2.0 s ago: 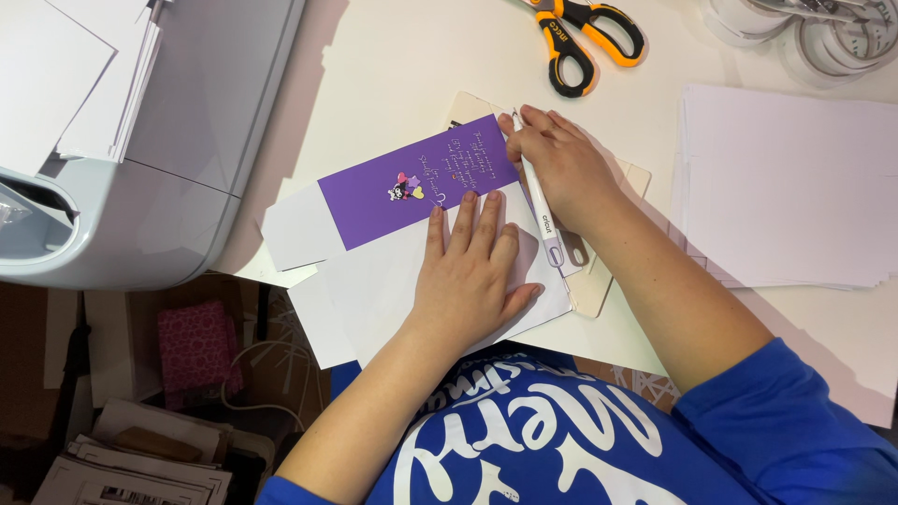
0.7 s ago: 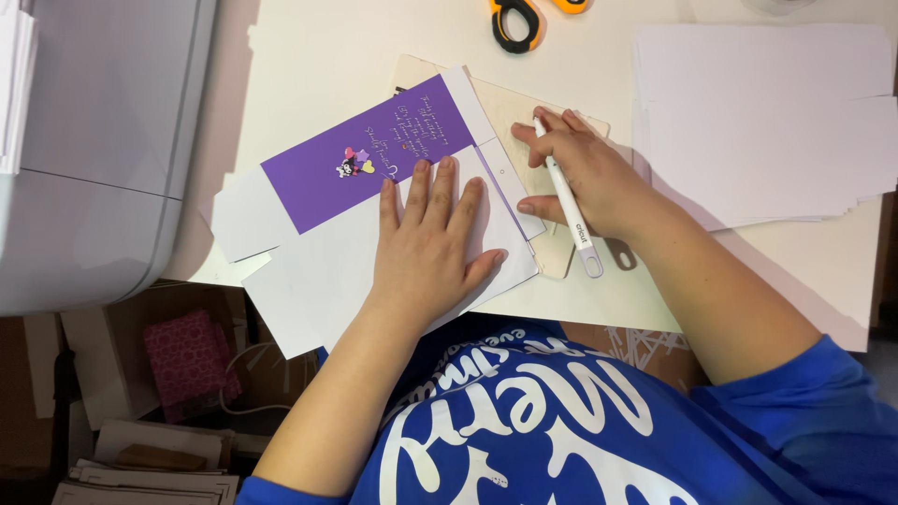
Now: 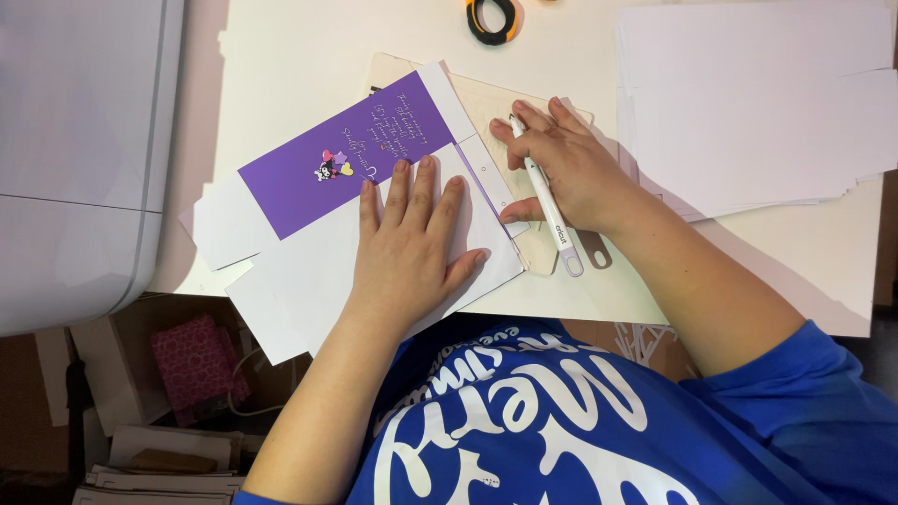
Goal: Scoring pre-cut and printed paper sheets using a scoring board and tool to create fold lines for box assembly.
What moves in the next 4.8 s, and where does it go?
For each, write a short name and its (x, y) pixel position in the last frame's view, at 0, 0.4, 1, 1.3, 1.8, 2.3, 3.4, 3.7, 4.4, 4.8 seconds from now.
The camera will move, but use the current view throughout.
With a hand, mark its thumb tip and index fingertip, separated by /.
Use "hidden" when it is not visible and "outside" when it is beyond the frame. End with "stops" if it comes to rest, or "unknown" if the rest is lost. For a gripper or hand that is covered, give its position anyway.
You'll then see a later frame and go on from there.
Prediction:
white scoring stylus: (544, 196) (547, 198) (546, 196) (487, 132) (473, 148) (472, 149) (543, 208) stops
right hand: (499, 220)/(517, 167) (500, 218)/(516, 171) (496, 216)/(515, 168) (454, 117)/(467, 97) (456, 124)/(453, 118) (456, 127)/(455, 121) (502, 189)/(502, 178) (503, 192)/(502, 180) (492, 213)/(506, 186) (493, 216)/(505, 185)

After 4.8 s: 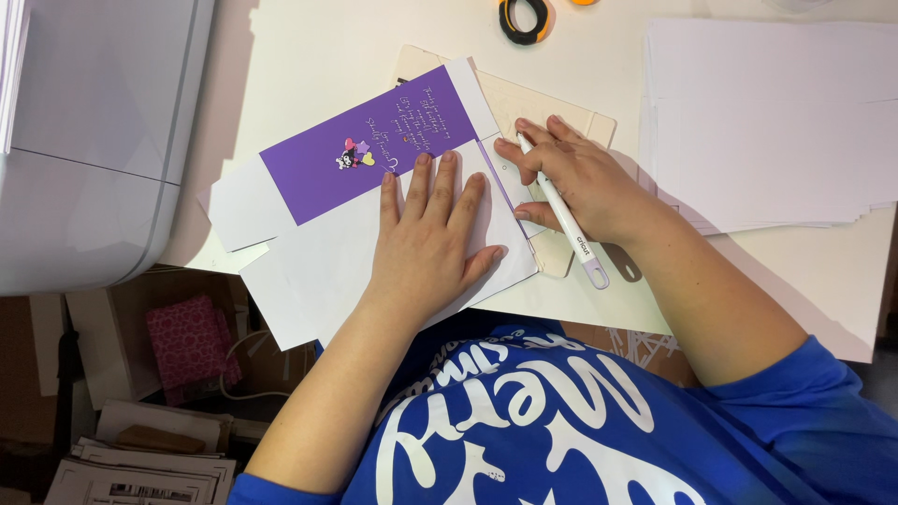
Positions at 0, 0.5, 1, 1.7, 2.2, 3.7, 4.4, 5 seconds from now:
white scoring stylus: (561, 210) (503, 136) (491, 147) (489, 136) (488, 137) (530, 88) (615, 208) (547, 78)
left hand: (503, 247)/(478, 176) (501, 248)/(483, 178) (502, 247)/(480, 177) (503, 249)/(476, 181) (504, 249)/(477, 181) (479, 202)/(467, 155) stops
right hand: (510, 215)/(525, 185) (476, 115)/(483, 98) (478, 113)/(475, 110) (470, 112)/(466, 66) (468, 113)/(481, 98) (475, 86)/(492, 96) (540, 204)/(549, 217) (477, 78)/(488, 78)

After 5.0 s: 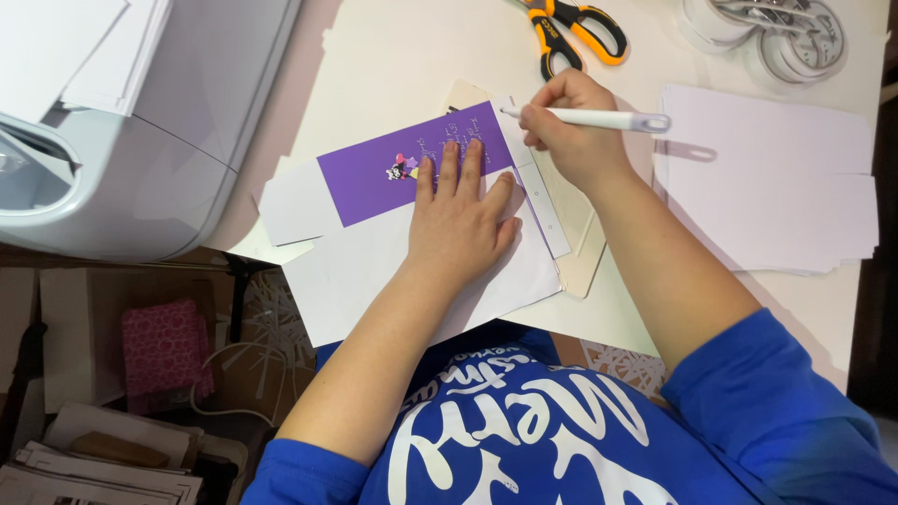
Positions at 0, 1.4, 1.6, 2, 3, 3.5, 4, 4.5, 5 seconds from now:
white scoring stylus: (589, 118) (623, 265) (606, 271) (612, 265) (570, 274) (644, 210) (690, 180) (803, 136) (740, 124)
box template with purple printed panel: (417, 224) (417, 224) (417, 224) (414, 226) (490, 166) (484, 184) (558, 174) (780, 199) (751, 190)
white sheet with folded corner: hidden hidden hidden hidden (488, 270) (381, 218) (475, 250) (518, 220) (490, 222)
left hand: (515, 220)/(504, 179) (521, 223)/(510, 180) (519, 244)/(505, 218) (451, 325)/(490, 255) (451, 234)/(487, 185) (389, 216)/(396, 183) (435, 208)/(437, 196) (445, 204)/(399, 152) (422, 198)/(358, 149)
right hand: (528, 111)/(536, 113) (558, 238)/(556, 219) (548, 240)/(547, 219) (554, 235)/(550, 208) (491, 236)/(532, 191) (570, 178)/(621, 152) (662, 157)/(673, 135) (836, 144)/(822, 98) (774, 100)/(773, 83)

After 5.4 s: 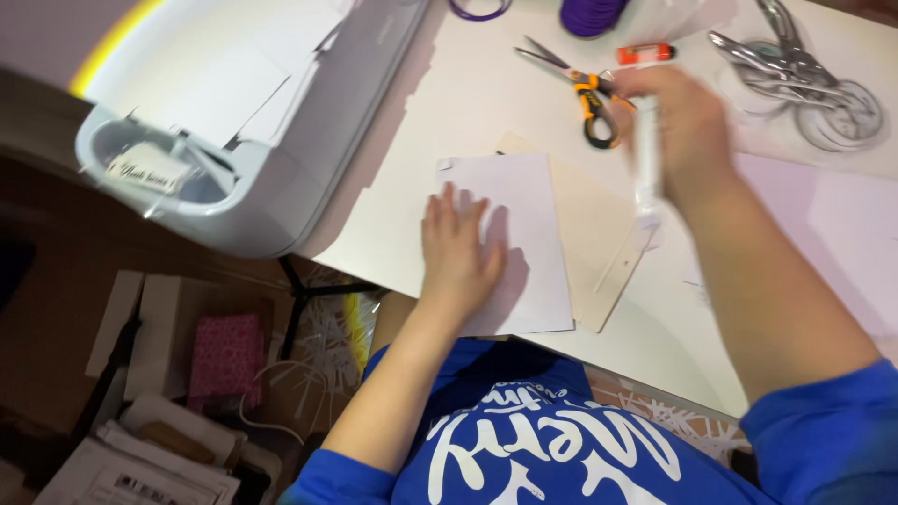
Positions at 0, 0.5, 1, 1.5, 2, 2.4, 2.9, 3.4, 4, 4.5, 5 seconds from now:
white scoring stylus: (647, 161) (303, 184) (300, 170) (476, 153) (649, 203) (663, 188) (601, 211) (573, 230) stops
white sheet with folded corner: (505, 245) (438, 219) stops
glossy white box template: hidden (212, 43) (231, 65) (305, 75) (481, 222) (504, 242) (528, 249) (515, 260) (506, 238) stops
left hand: (498, 241)/(483, 201) (519, 311)/(519, 266) (527, 356)/(526, 278) (490, 286)/(479, 240) (375, 189)/(427, 178) (382, 268)/(413, 248) (445, 298)/(438, 310) (559, 232)/(543, 189) (549, 219)/(530, 176) stops
right hand: (612, 105)/(616, 82) (264, 158)/(260, 145) (286, 113)/(272, 126) (479, 108)/(462, 106) (636, 164)/(637, 174) (627, 167)/(636, 161) (584, 193)/(602, 174) (567, 201)/(576, 194) stops

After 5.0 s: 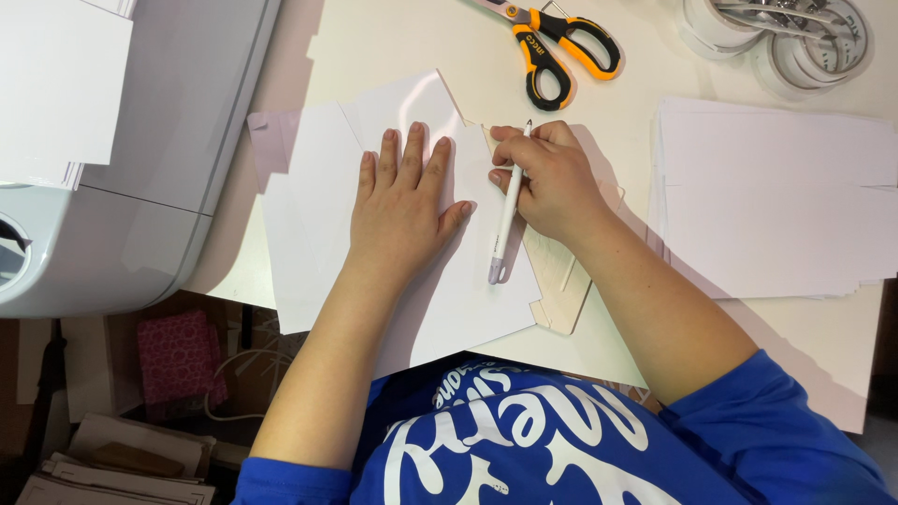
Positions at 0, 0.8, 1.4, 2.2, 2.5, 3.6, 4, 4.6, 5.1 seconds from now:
white scoring stylus: (509, 205) (508, 204) (549, 200) (569, 273) (571, 273) (509, 236) stops
left hand: (471, 200)/(442, 143) (471, 198)/(440, 142) (484, 214)/(441, 140) (501, 226)/(442, 141) (502, 226)/(442, 143) (496, 217)/(440, 148) (491, 214)/(439, 150) (493, 212)/(440, 148) (491, 244)/(462, 201)
right hand: (493, 171)/(500, 166) (494, 170)/(501, 165) (528, 154)/(536, 147) (538, 289)/(557, 247) (541, 288)/(557, 248) (489, 206)/(501, 193) stops

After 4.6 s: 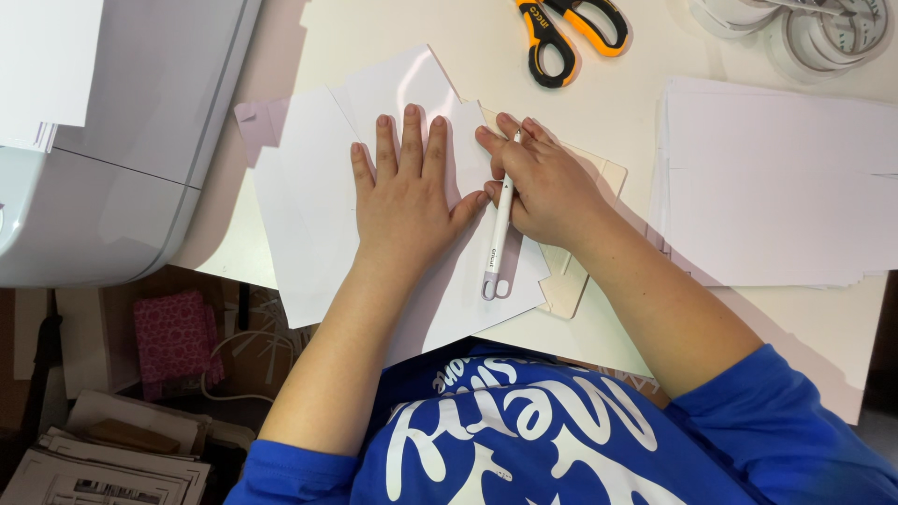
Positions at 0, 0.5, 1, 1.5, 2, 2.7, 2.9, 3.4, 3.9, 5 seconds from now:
white scoring stylus: (502, 217) (502, 219) (503, 216) (577, 258) (572, 260) (572, 261) (571, 261) (571, 260) (610, 223) (550, 133)
left hand: (489, 191)/(436, 124) (486, 224)/(457, 179) (490, 246)/(465, 184) (515, 270)/(464, 189) (519, 270)/(465, 188) (520, 269)/(464, 187) (520, 269)/(464, 186) (533, 304)/(467, 189) (493, 222)/(462, 167) (500, 217)/(457, 152)
right hand: (483, 185)/(500, 177) (484, 184)/(501, 175) (485, 185)/(504, 176) (537, 262)/(566, 224) (534, 269)/(563, 228) (535, 283)/(561, 226) (534, 281)/(561, 227) (534, 281)/(560, 227) (555, 207)/(553, 159) (490, 132)/(485, 133)

